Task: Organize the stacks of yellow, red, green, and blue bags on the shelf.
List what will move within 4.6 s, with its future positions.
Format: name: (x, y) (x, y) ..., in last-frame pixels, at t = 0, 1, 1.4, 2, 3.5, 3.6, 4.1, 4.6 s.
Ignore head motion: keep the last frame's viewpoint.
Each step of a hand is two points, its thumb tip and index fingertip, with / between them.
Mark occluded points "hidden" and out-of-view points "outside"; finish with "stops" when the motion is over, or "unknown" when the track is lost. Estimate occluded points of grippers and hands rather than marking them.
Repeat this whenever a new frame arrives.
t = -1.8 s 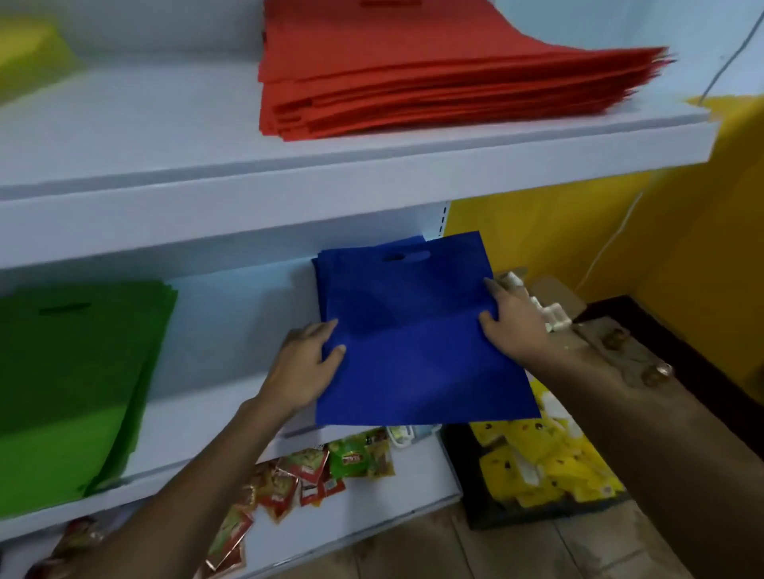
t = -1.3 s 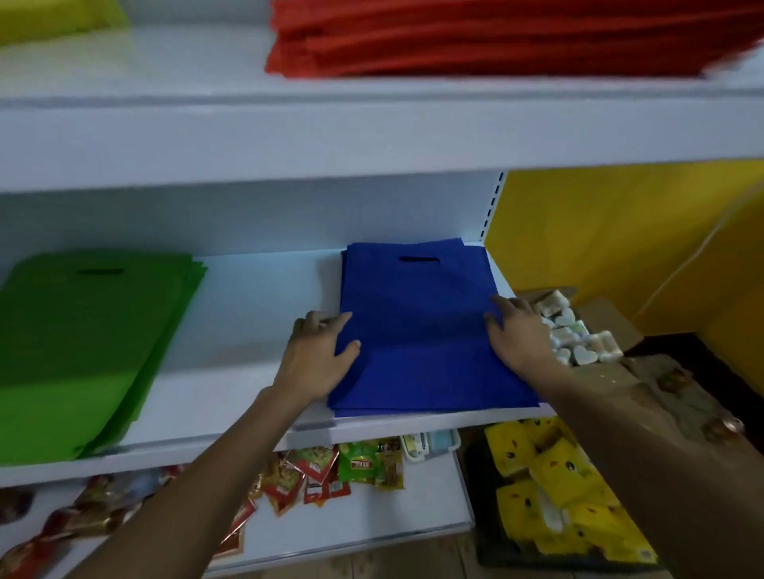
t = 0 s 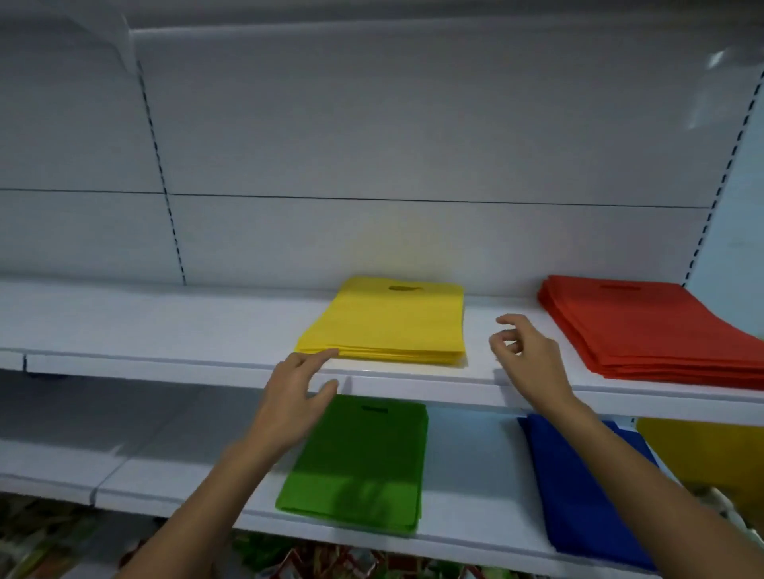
stack of yellow bags: (392, 320) (390, 323) (388, 322) (391, 328) (372, 302) (373, 303) (368, 297) (375, 303)
left hand: (339, 377)/(340, 346) (359, 316)/(341, 288) (355, 308)/(338, 288) (359, 294)/(342, 278) (341, 344)/(323, 298) (342, 341)/(323, 294) (330, 332)/(323, 296) (342, 331)/(323, 324)
right hand: (491, 340)/(493, 322) (428, 303)/(442, 294) (433, 302)/(435, 286) (438, 292)/(434, 277) (411, 334)/(423, 310) (413, 337)/(426, 311) (420, 331)/(428, 316) (427, 294)/(440, 284)

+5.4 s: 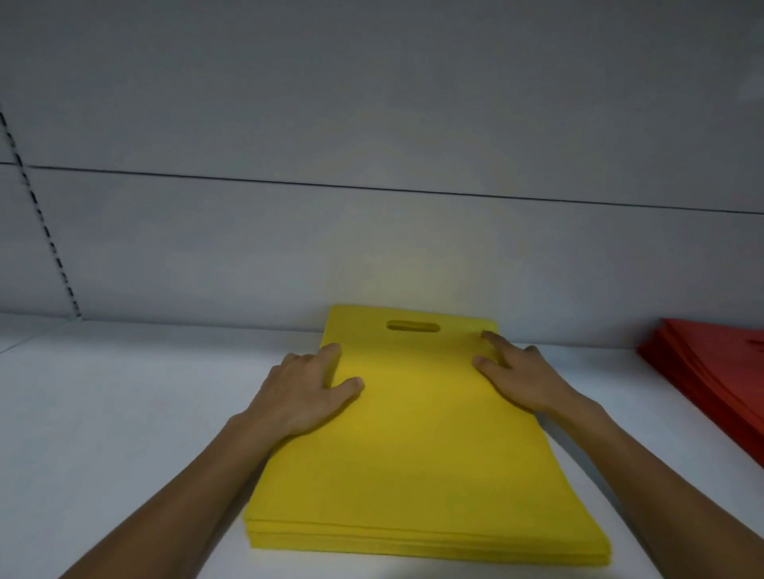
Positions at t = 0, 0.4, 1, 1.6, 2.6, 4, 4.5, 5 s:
stack of yellow bags: (418, 424) (417, 416) (424, 421) (422, 418) (403, 385) stops
stack of red bags: (728, 372) (728, 372) (728, 372) (728, 372) (728, 372) outside outside outside
left hand: (360, 371)/(343, 337) (359, 358)/(328, 321) outside/(318, 407) (323, 516)/(319, 476) (487, 488)/(450, 435) outside/(714, 318) (761, 392)/(696, 324) (718, 365)/(662, 320)
right hand: (474, 352)/(482, 326) (476, 351)/(492, 323) (492, 401)/(506, 372) (519, 428)/(510, 396) (674, 419)/(680, 367) outside outside outside

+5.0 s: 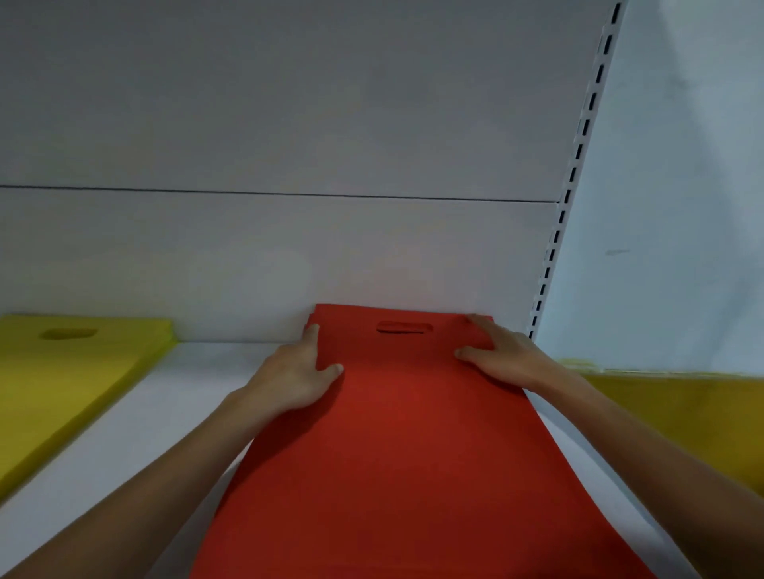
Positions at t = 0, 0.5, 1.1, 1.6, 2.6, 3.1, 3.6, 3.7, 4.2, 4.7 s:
stack of red bags: (408, 442) (413, 439) (403, 437) (398, 443) (427, 534) (386, 500) (382, 517) (386, 505) (376, 499) (382, 488)
left hand: (343, 357)/(315, 312) (350, 358)/(322, 305) (337, 345)/(312, 294) (338, 394)/(310, 342) outside/(289, 465) outside/(249, 432) outside/(236, 443) outside/(247, 449) outside/(241, 451) outside/(261, 399)
right hand: (455, 347)/(463, 310) (470, 363)/(474, 313) (461, 335)/(474, 306) (464, 372)/(476, 339) outside/(521, 454) outside/(534, 499) outside/(561, 517) outside/(566, 513) outside/(554, 504) (524, 385)/(511, 345)

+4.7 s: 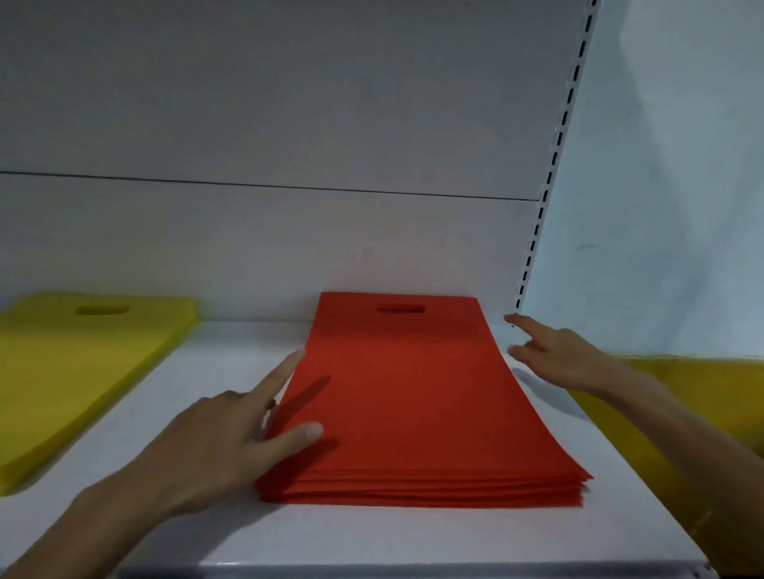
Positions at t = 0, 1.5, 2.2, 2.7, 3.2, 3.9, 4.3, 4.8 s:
left hand: (307, 447)/(311, 338) (345, 335)/(345, 304) (347, 354)/(329, 308) (356, 500)/(332, 360) (341, 522)/(324, 370) (344, 371)/(331, 318) (354, 359)/(340, 308) (362, 357)/(339, 298)
right hand: (508, 346)/(498, 317) (464, 319)/(462, 295) (482, 328)/(491, 313) (508, 439)/(497, 390) (557, 520)/(510, 389) (478, 344)/(478, 323) (475, 331)/(467, 307) (465, 316)/(471, 299)

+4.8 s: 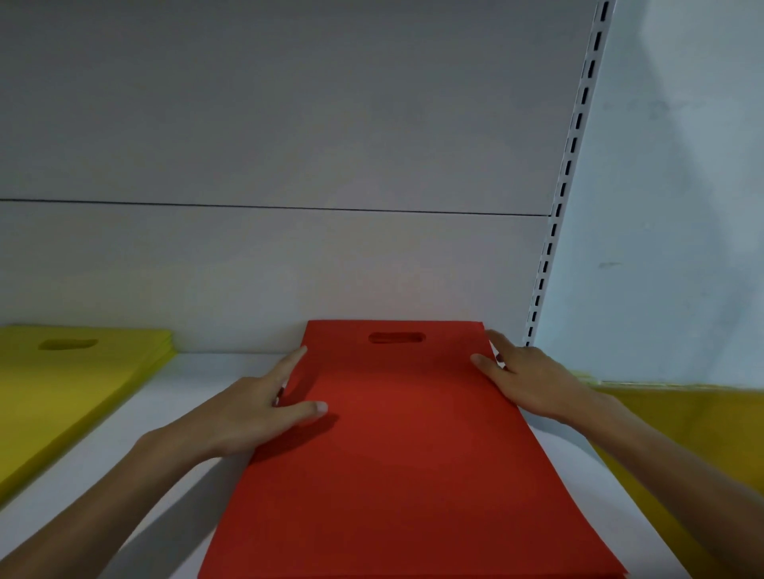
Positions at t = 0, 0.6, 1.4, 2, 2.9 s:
stack of red bags: (400, 444) (400, 440) (408, 417) (419, 373) (419, 373)
left hand: (333, 416)/(319, 333) (340, 421)/(312, 344) outside/(301, 430) unknown
right hand: (467, 351)/(475, 329) (478, 360)/(490, 340) (529, 546)/(500, 445) outside/(313, 531) outside

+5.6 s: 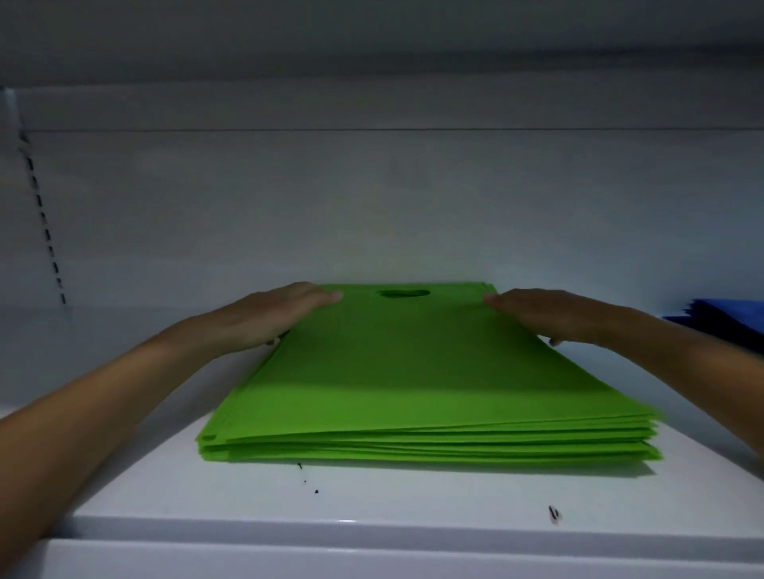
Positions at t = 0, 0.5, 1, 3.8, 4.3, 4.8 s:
right hand: (483, 290)/(493, 304) (498, 313)/(503, 322) (599, 445)/(501, 345) (486, 305)/(497, 310) (481, 316)/(496, 300) (494, 331)/(510, 305)

